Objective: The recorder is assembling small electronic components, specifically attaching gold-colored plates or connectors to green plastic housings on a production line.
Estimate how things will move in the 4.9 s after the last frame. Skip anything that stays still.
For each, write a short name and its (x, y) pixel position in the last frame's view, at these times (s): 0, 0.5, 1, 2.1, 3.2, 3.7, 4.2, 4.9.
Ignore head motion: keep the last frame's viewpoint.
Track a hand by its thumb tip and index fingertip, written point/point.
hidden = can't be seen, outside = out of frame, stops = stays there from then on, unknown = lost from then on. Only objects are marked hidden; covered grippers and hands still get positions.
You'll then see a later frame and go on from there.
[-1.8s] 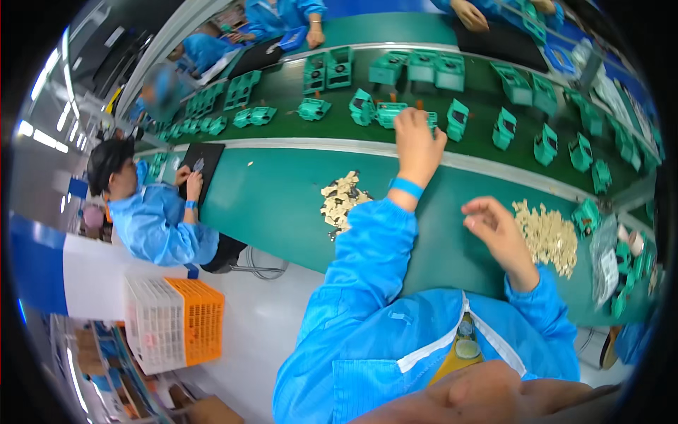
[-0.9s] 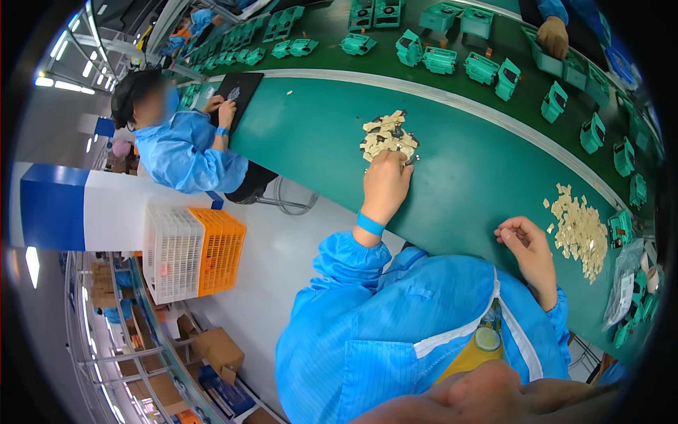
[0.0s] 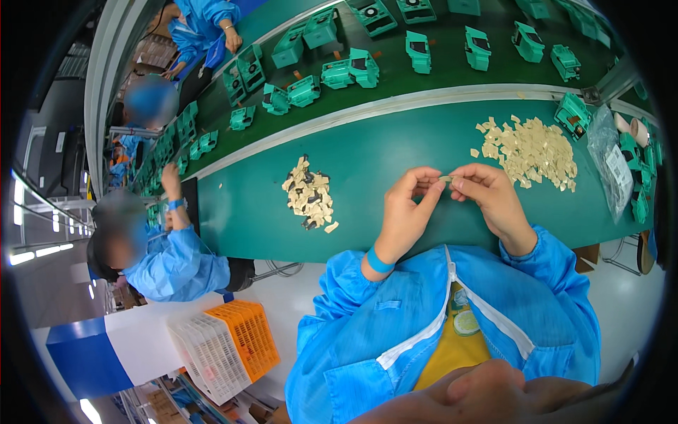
green plastic housing: (566, 61) (566, 61) (566, 61) (566, 61) (566, 61) (566, 61) (539, 57) (420, 159)
small black connector strip: (446, 179) (457, 182) (494, 161) (468, 158) (450, 192) (585, 96) (535, 100) (452, 114)
left hand: (439, 185)/(437, 170) (450, 186)/(452, 180) (462, 160)/(463, 154) (464, 166)/(464, 159) (343, 214)/(298, 184) (345, 197)/(312, 150) (191, 374)/(118, 302) (276, 355)/(249, 353)
right hand: (458, 181)/(452, 176) (463, 182)/(457, 183) (503, 168)/(499, 168) (523, 144)/(525, 144) (460, 186)/(458, 189) (580, 120)/(589, 99) (536, 70)/(554, 34) (447, 180)/(457, 118)

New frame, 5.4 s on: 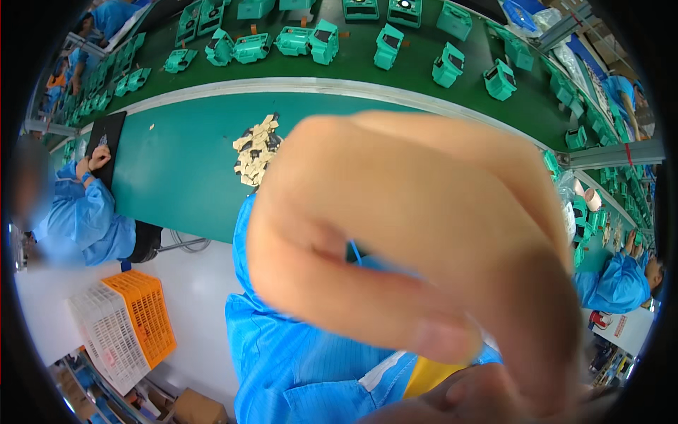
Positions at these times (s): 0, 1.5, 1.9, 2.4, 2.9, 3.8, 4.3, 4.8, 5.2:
green plastic housing: hidden (408, 183) (408, 182) (409, 181) (408, 180) (410, 179) (430, 192) (422, 190) (422, 189)
left hand: (394, 388)/(398, 390) (414, 212)/(428, 181) unknown
right hand: (424, 196)/(450, 141) (436, 214)/(446, 207) (429, 213)/(439, 208) (427, 213)/(437, 209) (427, 211)/(436, 209) (432, 204)/(439, 201) (437, 209)/(441, 210) (431, 210)/(435, 212) (430, 209)/(434, 211)

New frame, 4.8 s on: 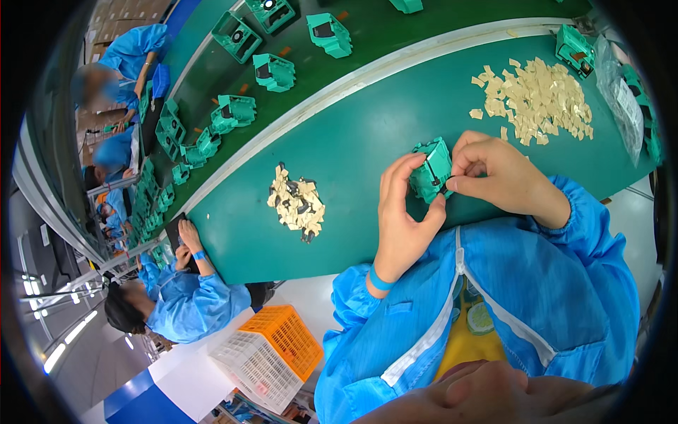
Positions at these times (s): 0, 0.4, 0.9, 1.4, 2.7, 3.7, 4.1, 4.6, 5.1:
green plastic housing: (430, 171) (428, 172) (425, 171) (443, 108) outside stops
small black connector strip: hidden hidden hidden hidden hidden (496, 109) (515, 79) (512, 82) (509, 81)
left hand: (433, 198)/(422, 157) (433, 195)/(421, 157) (428, 195)/(415, 156) (467, 180)/(460, 148) (323, 176)/(316, 176) (489, 113)/(483, 93) (511, 82)/(507, 63) (504, 90)/(506, 77) (500, 86)/(501, 79)
right hand: (452, 187)/(459, 183) (449, 187)/(458, 182) (444, 172)/(452, 151) (457, 111)/(454, 74) (520, 99)/(512, 79) (509, 105)/(502, 110) (522, 87)/(516, 88) (520, 82)/(514, 90) (514, 89)/(508, 86)

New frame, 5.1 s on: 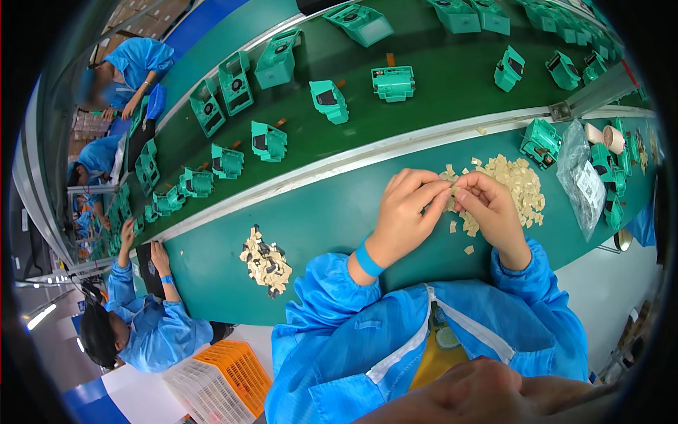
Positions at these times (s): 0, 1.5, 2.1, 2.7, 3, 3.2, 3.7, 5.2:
small black connector strip: (453, 188) (469, 196) (469, 215) (468, 212) (468, 207) (469, 205) (453, 190) (420, 217)
left hand: (443, 193)/(444, 187) (463, 205)/(461, 199) (460, 223)/(460, 217) (464, 222)/(463, 215) (464, 216)/(463, 208) (465, 215)/(463, 207) (448, 203)/(447, 194) (412, 219)/(416, 215)
right hand: (458, 195)/(453, 191) (477, 201)/(479, 197) (479, 225)/(480, 219) (480, 223)/(479, 215) (481, 216)/(480, 209) (480, 212)/(482, 207) (510, 169)/(512, 167) (572, 171)/(591, 133)

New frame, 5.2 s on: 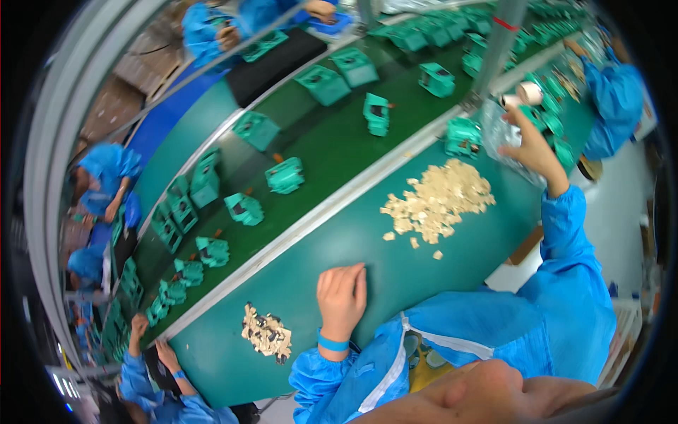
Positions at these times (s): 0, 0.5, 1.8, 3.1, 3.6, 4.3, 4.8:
green plastic housing: (463, 138) (447, 159) (376, 273) (379, 278) (373, 278) stops
small black connector strip: (364, 265) hidden (399, 253) (400, 256) (404, 263) (400, 267) (399, 268)
left hand: (359, 270)/(359, 265) (349, 276)/(348, 272) (380, 302)/(368, 278) (390, 296)/(374, 264) (388, 290)/(353, 262) (384, 289)/(359, 265) (386, 287)/(360, 266)
right hand: (505, 152)/(508, 105) (455, 183)/(443, 120) (403, 248)/(411, 251) (402, 260)/(402, 257) (403, 268)/(406, 265) (398, 275)/(401, 270) (398, 275)/(401, 270)

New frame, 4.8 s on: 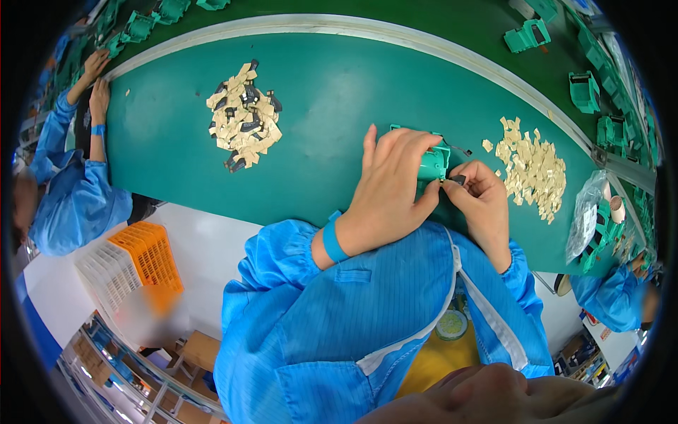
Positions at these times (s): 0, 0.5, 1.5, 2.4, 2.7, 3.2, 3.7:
green plastic housing: (426, 158) (418, 162) (409, 172) (407, 170) (423, 172) outside outside
small black connector strip: (456, 180) (443, 176) (419, 193) (406, 192) (422, 188) hidden hidden
left hand: (430, 185)/(437, 142) (423, 183)/(428, 143) (406, 198)/(405, 147) (395, 196)/(399, 153) (403, 189)/(408, 142) outside (417, 130)/(411, 93)
right hand: (446, 185)/(455, 184) (445, 181)/(457, 178) (427, 195)/(427, 197) (418, 191)/(434, 184) (436, 176)/(448, 168) (437, 163)/(436, 160) (411, 170)/(412, 168)

